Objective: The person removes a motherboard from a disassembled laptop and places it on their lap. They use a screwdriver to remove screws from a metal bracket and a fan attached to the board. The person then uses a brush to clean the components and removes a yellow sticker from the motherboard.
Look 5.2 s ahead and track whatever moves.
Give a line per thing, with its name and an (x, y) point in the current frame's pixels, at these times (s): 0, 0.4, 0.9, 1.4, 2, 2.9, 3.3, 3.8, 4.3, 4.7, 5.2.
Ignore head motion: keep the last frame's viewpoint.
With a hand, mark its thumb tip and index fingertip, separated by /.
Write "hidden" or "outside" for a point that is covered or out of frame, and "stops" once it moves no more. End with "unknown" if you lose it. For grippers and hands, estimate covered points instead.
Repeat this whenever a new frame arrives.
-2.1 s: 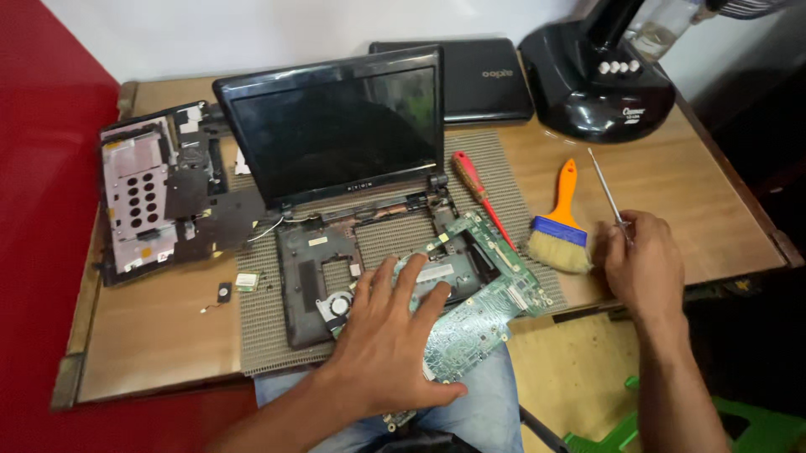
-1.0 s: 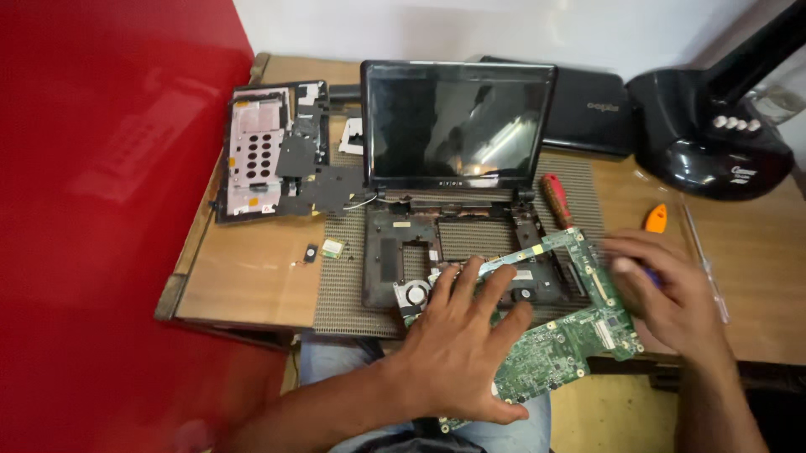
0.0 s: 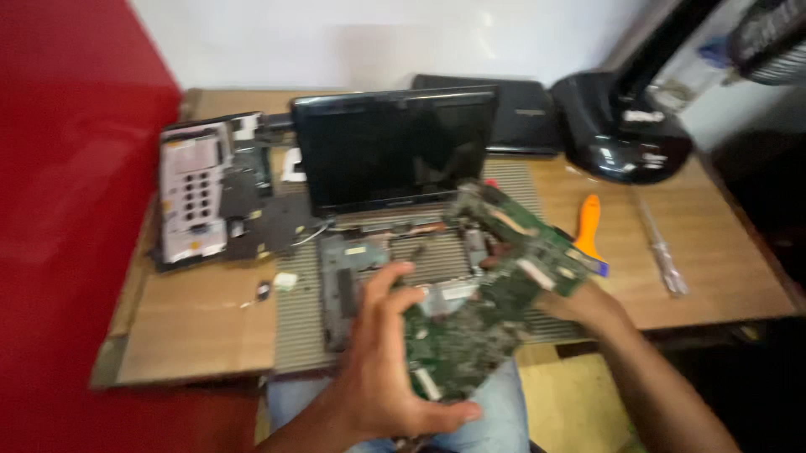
green laptop motherboard: (472, 315) (405, 264) (387, 275) (120, 302) (156, 393) (385, 430) (393, 430) (374, 372) (434, 354) (455, 349) (434, 368)
clear-handled screwdriver: (660, 247) (675, 214) (594, 266) (480, 339) (466, 253) (614, 233) (524, 219) (516, 237) stops
orange-handled paintbrush: (586, 242) (586, 242) (586, 242) (586, 242) (586, 242) (586, 242) (586, 242) (601, 242) (622, 375) (599, 396) outside
black laptop with screen and empty chassis: (401, 211) (401, 211) (401, 211) (392, 210) (382, 195) (392, 203) stops
left hand: (476, 419)/(422, 300) (400, 369)/(389, 253) (375, 374)/(379, 255) (269, 292)/(255, 230) (243, 370)/(305, 328) (404, 448)/(433, 442) (400, 452)/outside (288, 402)/(384, 435) (361, 392)/(463, 349) (376, 390)/(487, 348) (364, 415)/(468, 357)
right hand: (512, 293)/(492, 269) (657, 210)/(679, 197) (571, 304)/(563, 286) (490, 321)/(469, 295) (482, 242)/(472, 205) (599, 245)/(605, 231) (527, 218)/(529, 214) (593, 204)/(613, 230) (662, 385)/(660, 373) (626, 402)/(622, 365) outside

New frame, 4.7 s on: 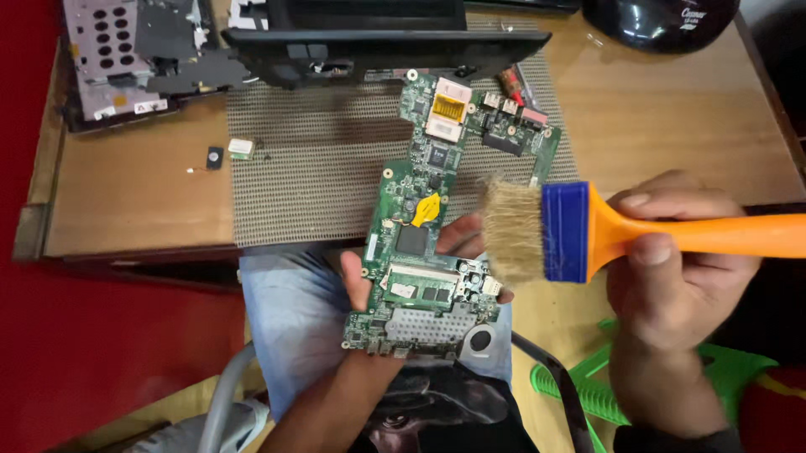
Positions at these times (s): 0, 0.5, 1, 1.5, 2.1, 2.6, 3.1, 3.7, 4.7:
green laptop motherboard: (441, 224) (415, 241) (388, 247) (363, 253) (368, 268) (357, 250) (337, 320) (408, 331) (363, 346)
orange-handled paintbrush: (623, 234) (475, 399) (408, 405) (497, 281) (594, 154) (590, 144) stops
left hand: (349, 264)/(477, 225) (335, 288)/(455, 232) (317, 293)/(399, 256) (288, 297)/(383, 241) (285, 298)/(417, 255) (284, 299)/(381, 225) (365, 336)/(401, 274) (394, 377)/(399, 291) (367, 345)/(379, 302)
right hand: (638, 263)/(637, 228) (489, 413)/(468, 380) (461, 425)/(440, 415) (529, 316)/(522, 298) (597, 137)/(594, 123) (516, 237)/(516, 241) (431, 315)/(433, 313) (430, 317)/(431, 312) (417, 308)/(422, 309)

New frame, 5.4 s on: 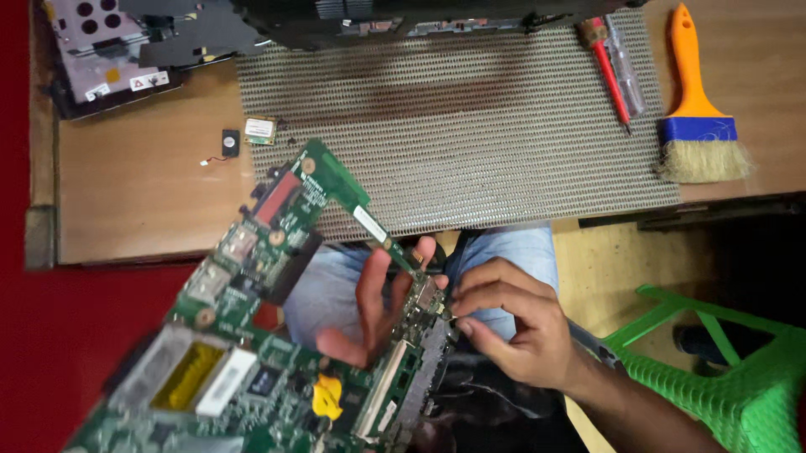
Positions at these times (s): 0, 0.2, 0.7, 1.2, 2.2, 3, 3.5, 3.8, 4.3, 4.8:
green laptop motherboard: (321, 359) (316, 347) (316, 315) (343, 287) hidden (385, 232) (372, 243) (370, 244) (374, 229) (384, 203)
black laptop with screen and empty chassis: (422, 18) (422, 18) (422, 18) (422, 18) outside outside outside outside stops
black plastic insulating sheet: (189, 35) (189, 35) (189, 35) (189, 35) (189, 35) outside outside outside outside outside
left hand: (325, 349)/(377, 262) (317, 322)/(381, 251) (292, 435)/(311, 280) (324, 362)/(332, 256) unknown
right hand: (461, 326)/(455, 318) (460, 337)/(461, 328) (464, 335)/(467, 328) (465, 325)/(460, 311) (571, 58)/outside outside outside outside (533, 194)/(518, 174) (516, 209)/(494, 171)

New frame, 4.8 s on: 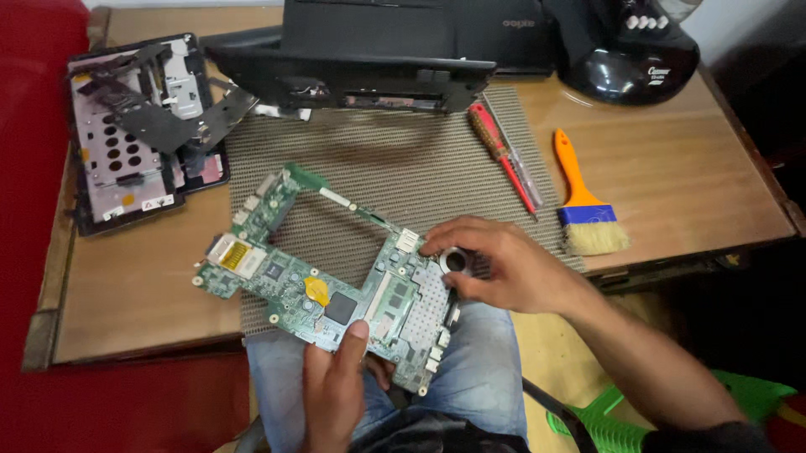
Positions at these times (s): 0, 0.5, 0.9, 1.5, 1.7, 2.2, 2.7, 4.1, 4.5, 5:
green laptop motherboard: (343, 287) (355, 264) (355, 265) (346, 261) stops
red-handled screwdriver: (502, 159) (502, 159) (502, 159) (502, 159) (502, 159) (502, 159) (496, 154) (441, 184) stops
left hand: (362, 332)/(373, 343) (379, 323)/(395, 351) (369, 327)/(378, 351) (331, 359)/(330, 356) (365, 325)/(350, 311) (338, 321)/(331, 308) (334, 323)/(330, 313) (425, 244)/(427, 239) stops
right hand: (446, 286)/(426, 258) (450, 262)/(430, 225) (515, 183)/(513, 171) (588, 139)/(582, 128) (525, 172)/(528, 160) (536, 164)/(514, 154) (495, 180)/(509, 170) (424, 226)/(435, 220) stops

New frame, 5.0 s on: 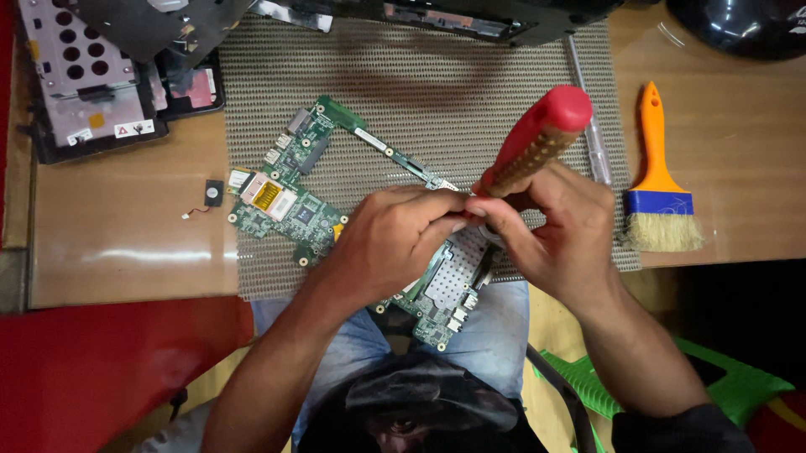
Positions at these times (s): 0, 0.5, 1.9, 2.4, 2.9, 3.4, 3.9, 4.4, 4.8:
red-handled screwdriver: (514, 164) (529, 181) (516, 174) (517, 183) (508, 196) (512, 199) (579, 197) (635, 184) (630, 175)
tiny dark screw: hidden hidden hidden hidden hidden hidden (464, 225) (443, 178) (428, 143)
left hand: (465, 227)/(474, 219) (467, 230)/(471, 224) (484, 239)/(477, 217) (481, 235)/(479, 216) (487, 241)/(464, 225) (441, 245)/(450, 230) (453, 240)/(459, 231) (433, 162)/(436, 162) (405, 137)/(421, 137)
right hand: (470, 211)/(487, 203) (500, 221)/(591, 124) (519, 191)/(561, 97) (502, 219)/(522, 116) (469, 241)/(484, 164) (465, 237)/(473, 200) (501, 226)/(528, 191) (548, 208)/(566, 174) (553, 208)/(565, 173)

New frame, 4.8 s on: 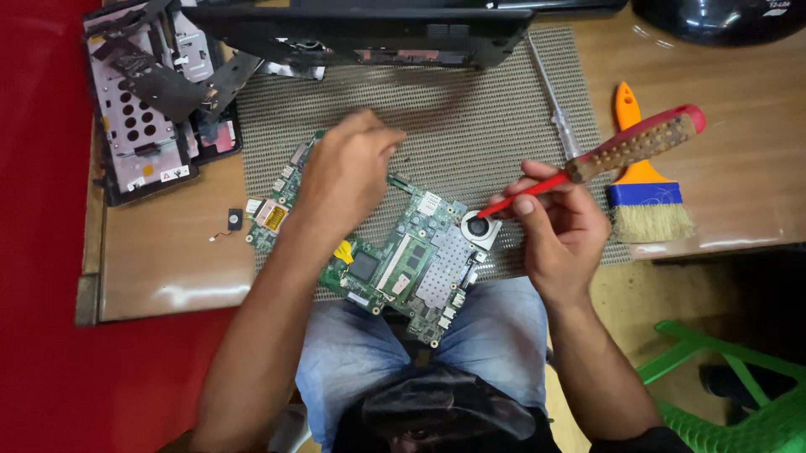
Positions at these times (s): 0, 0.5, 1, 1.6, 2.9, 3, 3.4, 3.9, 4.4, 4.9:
red-handled screwdriver: (582, 167) (515, 186) (540, 170) (536, 194) (506, 213) (501, 220) (523, 218) (508, 225) (493, 222) (531, 232)
left hand: (389, 157)/(404, 155) (466, 229)/(471, 185) (441, 214)/(459, 185) (421, 219)/(442, 211) (521, 234)/(521, 173) (505, 239)/(529, 168) (527, 246)/(542, 180) (513, 263)/(527, 221) (473, 250)/(496, 245) (470, 327)/(456, 237)
right hand: (521, 205)/(530, 173) (476, 237)/(478, 218) (495, 224)/(506, 220) (482, 234)/(488, 220) (489, 246)/(482, 256) (493, 255)/(483, 260) (535, 271)/(541, 212) (527, 193)/(534, 189) (536, 229)/(499, 216) (512, 242)/(536, 230)

